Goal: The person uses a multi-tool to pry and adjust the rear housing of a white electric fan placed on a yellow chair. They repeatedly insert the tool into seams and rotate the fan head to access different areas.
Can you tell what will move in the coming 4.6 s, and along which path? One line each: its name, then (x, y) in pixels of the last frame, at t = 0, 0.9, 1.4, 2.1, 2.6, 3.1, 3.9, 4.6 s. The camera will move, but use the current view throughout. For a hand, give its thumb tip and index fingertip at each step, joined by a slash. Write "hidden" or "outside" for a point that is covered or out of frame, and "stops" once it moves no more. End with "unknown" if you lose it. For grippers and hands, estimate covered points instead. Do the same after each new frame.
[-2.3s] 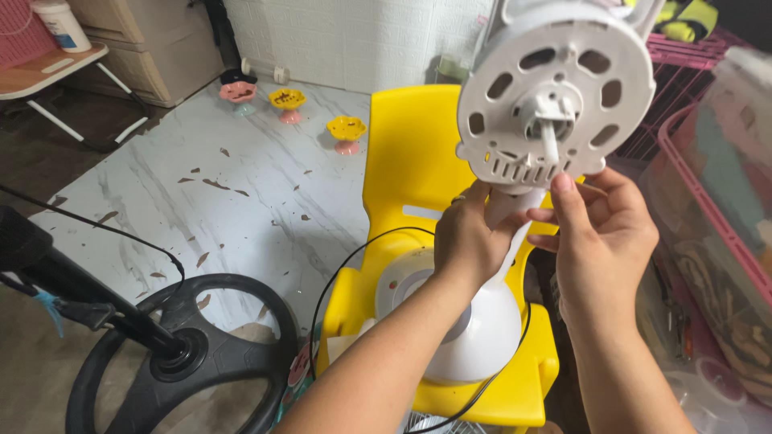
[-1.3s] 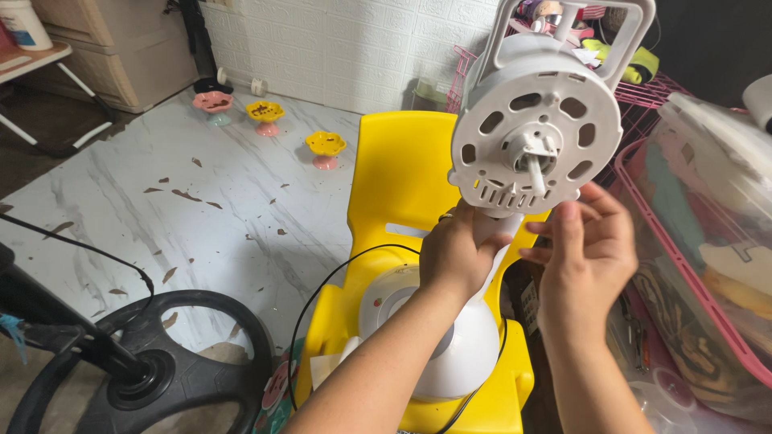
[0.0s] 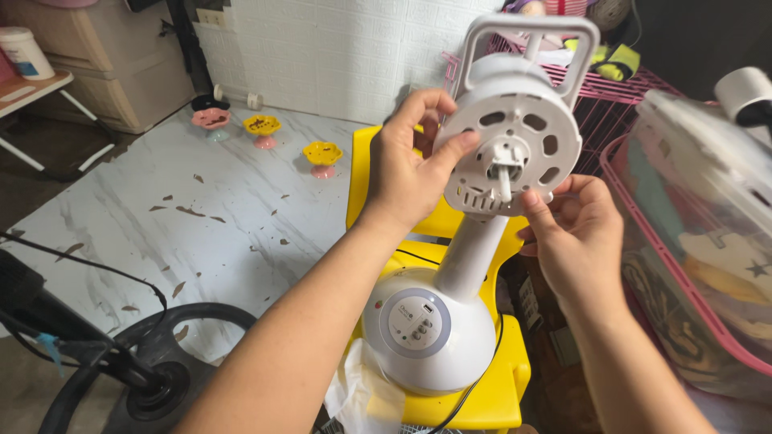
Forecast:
white electric fan body: (492, 199) (491, 197) (492, 197) (490, 190) (499, 189) (495, 192) (506, 186) (513, 180)
left hand: (477, 135)/(456, 113) (474, 122)/(462, 100) (460, 176)/(441, 149) (458, 181)/(455, 184) (459, 178)/(455, 179) (463, 155)/(501, 143) (478, 148)/(493, 133) (499, 168)/(497, 148)
right hand: (526, 194)/(547, 191) (555, 149)/(575, 156) (558, 142)/(576, 148) (553, 142)/(572, 147) (555, 138)/(576, 104) (547, 136)/(567, 102) (539, 143)/(585, 97) (549, 128)/(574, 90)

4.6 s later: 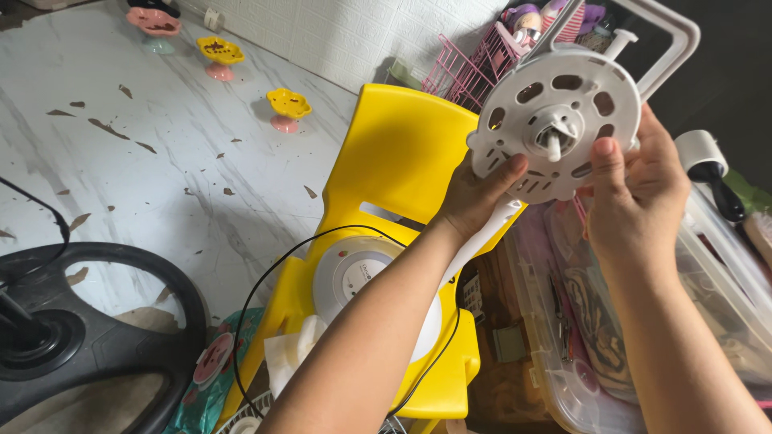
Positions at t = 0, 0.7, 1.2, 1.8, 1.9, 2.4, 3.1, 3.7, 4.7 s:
white electric fan body: (531, 181) (534, 177) (514, 179) (491, 144) (484, 149) (522, 174) (506, 193) (507, 203) (507, 203)
left hand: (519, 166)/(511, 144) (522, 154)/(520, 146) (500, 153)/(501, 156) (504, 191)/(477, 158) (489, 191)/(475, 162) (486, 233)/(496, 204) (470, 269)/(466, 204) (455, 327)/(422, 301) (536, 362)/(529, 342)
right hand: (598, 135)/(626, 102) (605, 138)/(631, 105) (569, 187)/(642, 143) (520, 235)/(548, 177) (521, 234)/(547, 179) (510, 224)/(517, 185) (476, 219)/(486, 192) (511, 280)/(538, 238) (573, 366)/(577, 377)

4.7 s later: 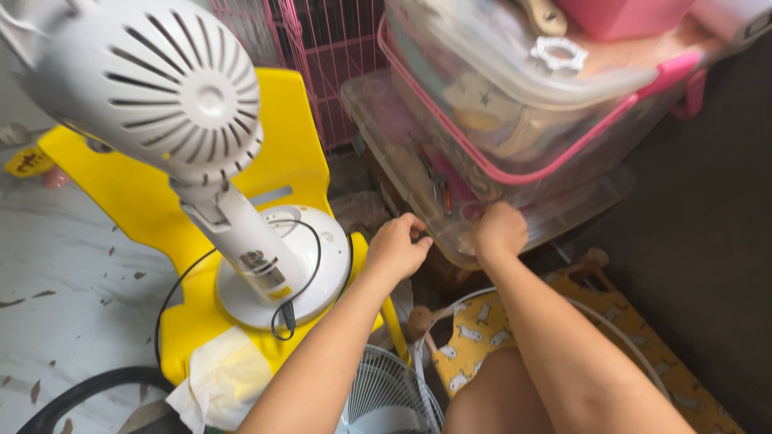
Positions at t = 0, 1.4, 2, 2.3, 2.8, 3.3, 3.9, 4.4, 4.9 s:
red and silver multi-tool: (438, 187) hidden hidden (441, 173) (399, 208) (277, 262) (262, 249) stops
left hand: (430, 240)/(420, 227) (423, 210)/(421, 196) (315, 224)/(314, 222) (313, 236)/(315, 227) (119, 210)/(155, 222) (116, 205)/(150, 199) (135, 200)/(163, 191) (132, 179)/(158, 169) (136, 174)/(162, 166)
right hand: (477, 210)/(487, 216) (430, 203)/(427, 214) (426, 193)/(449, 186) (439, 196)/(453, 194) (441, 240)/(434, 237) (325, 313)/(303, 290) (288, 298)/(264, 235) (294, 299)/(274, 246) (280, 296)/(259, 239)

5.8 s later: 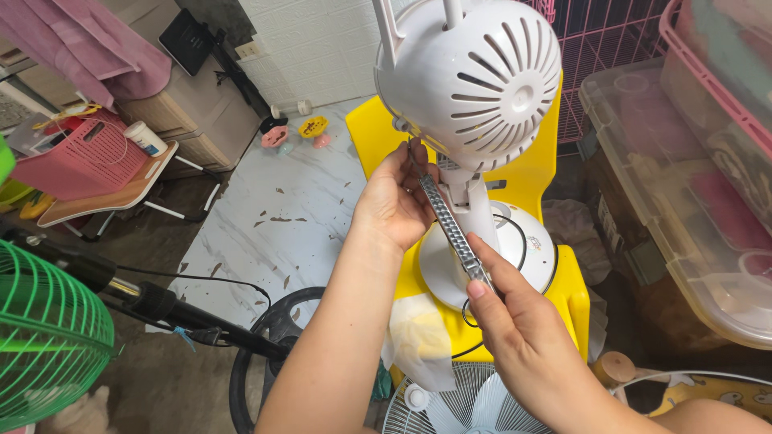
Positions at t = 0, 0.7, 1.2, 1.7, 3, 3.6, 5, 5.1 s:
red and silver multi-tool: (458, 241) (462, 231) (459, 229) (459, 225) (461, 215) (480, 213) (478, 225) (481, 224)
left hand: (404, 143)/(416, 145) (402, 134)/(411, 144) (399, 132)/(409, 144) (400, 132)/(408, 146) (394, 137)/(403, 137) (408, 153)/(424, 153) (423, 159)/(452, 168) (423, 159)/(452, 167)
right hand: (470, 291)/(463, 244) (478, 289)/(473, 234) (476, 284)/(470, 232) (475, 276)/(469, 231) (480, 263)/(476, 214) (511, 239)/(489, 242) (506, 233)/(459, 242) (492, 276)/(491, 226)

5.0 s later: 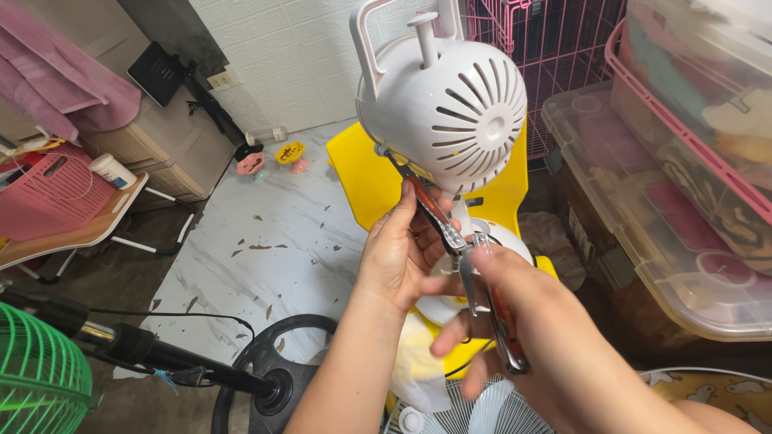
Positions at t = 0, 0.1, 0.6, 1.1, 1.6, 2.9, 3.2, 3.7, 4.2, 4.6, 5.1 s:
red and silver multi-tool: (458, 247) (461, 247) (451, 232) (448, 229) (458, 225) (451, 213) (438, 205) (431, 222) (438, 229) (439, 224) (433, 251)
left hand: (403, 186)/(430, 193) (403, 186)/(430, 192) (399, 179)/(425, 188) (395, 184)/(416, 184) (409, 196)/(422, 191) (411, 210)/(432, 201) (415, 206)/(425, 206) (404, 210)/(431, 191) (414, 214)/(435, 203) (416, 215)/(430, 211) (404, 216)/(442, 203)
right hand: (486, 255)/(442, 265) (476, 299)/(471, 249) (486, 302)/(485, 255) (514, 309)/(492, 240) (471, 279)/(501, 277) (471, 272)/(493, 226) (482, 321)/(477, 234) (421, 282)/(466, 231) (497, 297)/(500, 284) (470, 290)/(498, 282) (450, 248)/(418, 289)

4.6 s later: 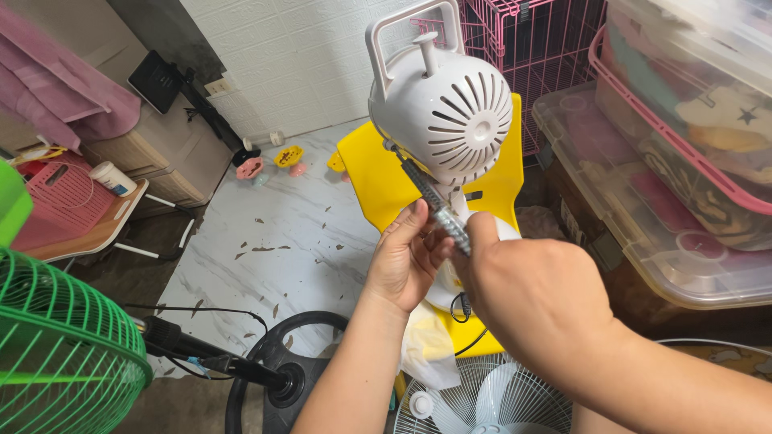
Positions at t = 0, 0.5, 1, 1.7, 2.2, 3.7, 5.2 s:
red and silver multi-tool: (442, 212) (438, 234) (439, 224) (448, 214) (436, 221) (447, 217) (438, 203)
left hand: (420, 206)/(432, 202) (410, 207)/(442, 195) (415, 201)/(434, 201) (421, 201)/(435, 197) (421, 216)/(443, 199) (418, 209)/(447, 206) (416, 190)/(438, 194)
right hand: (471, 265)/(495, 257) (454, 228)/(428, 265) (476, 293)/(479, 260) (466, 305)/(479, 211) (466, 300)/(459, 261) (452, 265)/(444, 259) (477, 265)/(477, 216)

